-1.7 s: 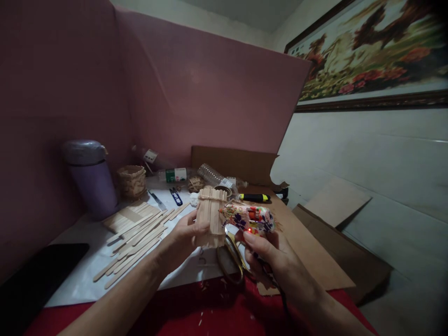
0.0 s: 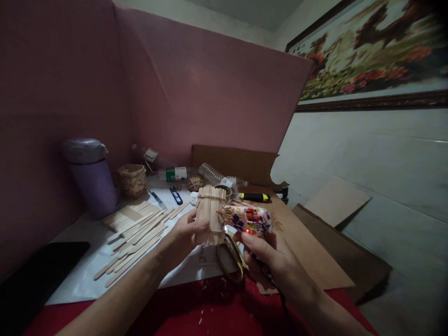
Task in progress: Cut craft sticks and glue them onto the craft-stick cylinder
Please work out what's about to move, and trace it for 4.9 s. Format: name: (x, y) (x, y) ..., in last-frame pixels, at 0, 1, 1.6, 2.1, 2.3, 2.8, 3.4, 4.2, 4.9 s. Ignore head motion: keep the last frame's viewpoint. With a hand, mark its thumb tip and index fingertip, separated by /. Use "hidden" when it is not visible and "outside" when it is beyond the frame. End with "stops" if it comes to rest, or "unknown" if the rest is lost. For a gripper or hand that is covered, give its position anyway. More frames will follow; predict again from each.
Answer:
craft-stick cylinder: (211, 215) (210, 215) (210, 215) (210, 215) (210, 216) (207, 212) (189, 195) (188, 197) (205, 210)
floral hot glue gun: (249, 220) (249, 219) (250, 219) (251, 217) (249, 218) (278, 199) (276, 209) (273, 222) (273, 222)
left hand: (211, 221)/(221, 208) (211, 221)/(221, 208) (211, 221)/(222, 209) (211, 220)/(221, 208) (211, 220)/(221, 209) (206, 213)/(215, 209) (188, 197)/(195, 193) (189, 198)/(195, 194) (205, 211)/(214, 206)
right hand: (240, 231)/(253, 267) (241, 229)/(255, 267) (241, 230)/(255, 269) (243, 229)/(255, 265) (242, 228)/(254, 267) (272, 210)/(274, 212) (248, 221)/(248, 230) (237, 220)/(230, 220) (227, 211)/(229, 211)

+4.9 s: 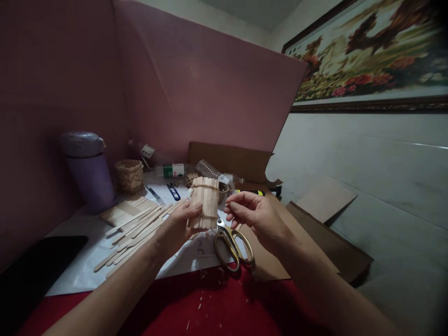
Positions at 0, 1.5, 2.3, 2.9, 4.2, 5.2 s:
craft-stick cylinder: (204, 203) (209, 209) (208, 211) (207, 213) (208, 208) (202, 206)
small wood piece: (225, 206) (216, 206) (215, 209) (212, 211) (210, 207) (206, 205)
left hand: (204, 205)/(212, 200) (210, 212)/(218, 202) (209, 212)/(216, 202) (212, 211)/(212, 203) (210, 208)/(213, 197) (202, 202)/(203, 195)
right hand: (226, 203)/(228, 204) (217, 204)/(223, 209) (217, 207)/(222, 214) (216, 211)/(219, 215) (223, 222)/(211, 204) (225, 211)/(226, 218)

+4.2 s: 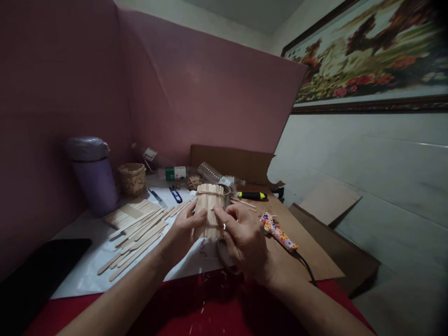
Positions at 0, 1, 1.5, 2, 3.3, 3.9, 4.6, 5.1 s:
craft-stick cylinder: (210, 211) (204, 209) (206, 213) (211, 215) (196, 215) stops
left hand: (212, 210)/(215, 200) (204, 204)/(206, 198) (211, 215)/(206, 200) (207, 209)/(200, 188) (153, 194)/(156, 194) (164, 219)/(169, 219) (165, 229)/(164, 230) (171, 203)/(167, 201)
right hand: (226, 225)/(213, 207) (227, 213)/(229, 220) (209, 229)/(219, 203) (202, 235)/(222, 197) (235, 209)/(238, 223) (228, 213)/(230, 221) (223, 218)/(225, 226) (222, 222)/(224, 228)

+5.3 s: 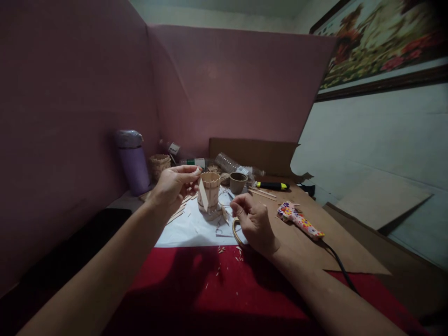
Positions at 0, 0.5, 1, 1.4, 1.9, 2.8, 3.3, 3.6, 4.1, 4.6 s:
wooden craft stick: (203, 193) (228, 190) (225, 191) (221, 196) (226, 205) hidden hidden hidden hidden hidden
left hand: (203, 174)/(200, 170) (224, 176)/(223, 175) (219, 180)/(216, 187) (216, 181)/(216, 187) (226, 188)/(223, 192) (255, 195)/(250, 195) (255, 229)/(252, 241) (183, 209)/(181, 216) (175, 218)/(179, 223) (222, 206)/(217, 210)
right hand: (233, 203)/(232, 210) (230, 199)/(232, 213) (233, 199)/(236, 215) (232, 202)/(233, 223) (300, 167)/(285, 178) (279, 172)/(274, 179) (268, 176)/(270, 191) (254, 185)/(259, 200) (245, 192)/(251, 205) (235, 200)/(232, 203)

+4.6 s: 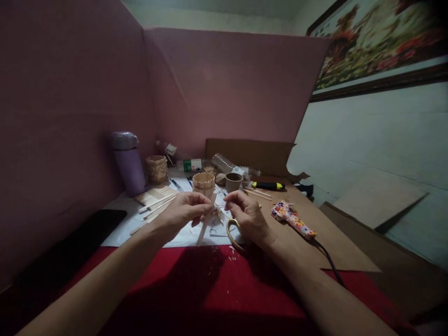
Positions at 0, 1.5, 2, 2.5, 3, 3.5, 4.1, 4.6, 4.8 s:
craft-stick cylinder: (204, 189) (209, 191) (207, 187) (208, 181) (203, 184) (209, 187) (208, 188) (212, 186) (212, 186)
wooden craft stick: (206, 218) (230, 211) stops
left hand: (214, 206)/(210, 210) (210, 184)/(211, 183) (201, 178)/(203, 180) (206, 168)/(209, 169) (209, 169)/(212, 169) (207, 174)/(211, 175) (216, 180)/(218, 172) (213, 180)/(216, 177) (214, 178)/(213, 180)
right hand: (228, 200)/(225, 204) (239, 187)/(242, 202) (239, 187)/(242, 201) (239, 188)/(241, 202) (238, 188)/(241, 202) (239, 188)/(240, 201) stops

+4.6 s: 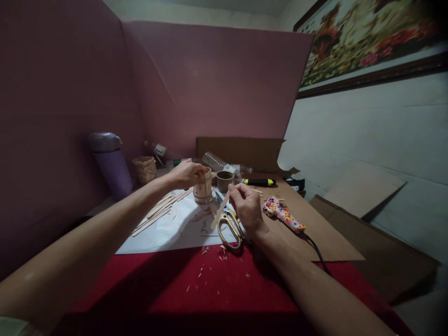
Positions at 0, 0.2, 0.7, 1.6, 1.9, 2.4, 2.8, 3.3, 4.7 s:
gold-handled scissors: (228, 222) (228, 222) (228, 222) (228, 222) (228, 222) (228, 222) (228, 222) (222, 213) (224, 229)
wooden craft stick: (220, 210) (220, 210) (220, 210) (220, 209) (220, 211) (219, 210) (211, 211) (202, 212) (182, 198)
left hand: (202, 180)/(206, 177) (204, 177)/(203, 180) (206, 176)/(203, 181) (199, 176)/(197, 178) (203, 177)/(203, 179) (218, 182)/(218, 184) (222, 201)/(219, 199) (208, 197)/(207, 199) (203, 189)/(200, 196)
right hand: (229, 184)/(232, 199) (229, 184)/(232, 200) (229, 184)/(232, 199) (230, 184)/(232, 199) (229, 185)/(231, 200) (227, 186)/(229, 200) (233, 183)/(232, 193) (232, 223)/(229, 216) (246, 223)/(229, 270)

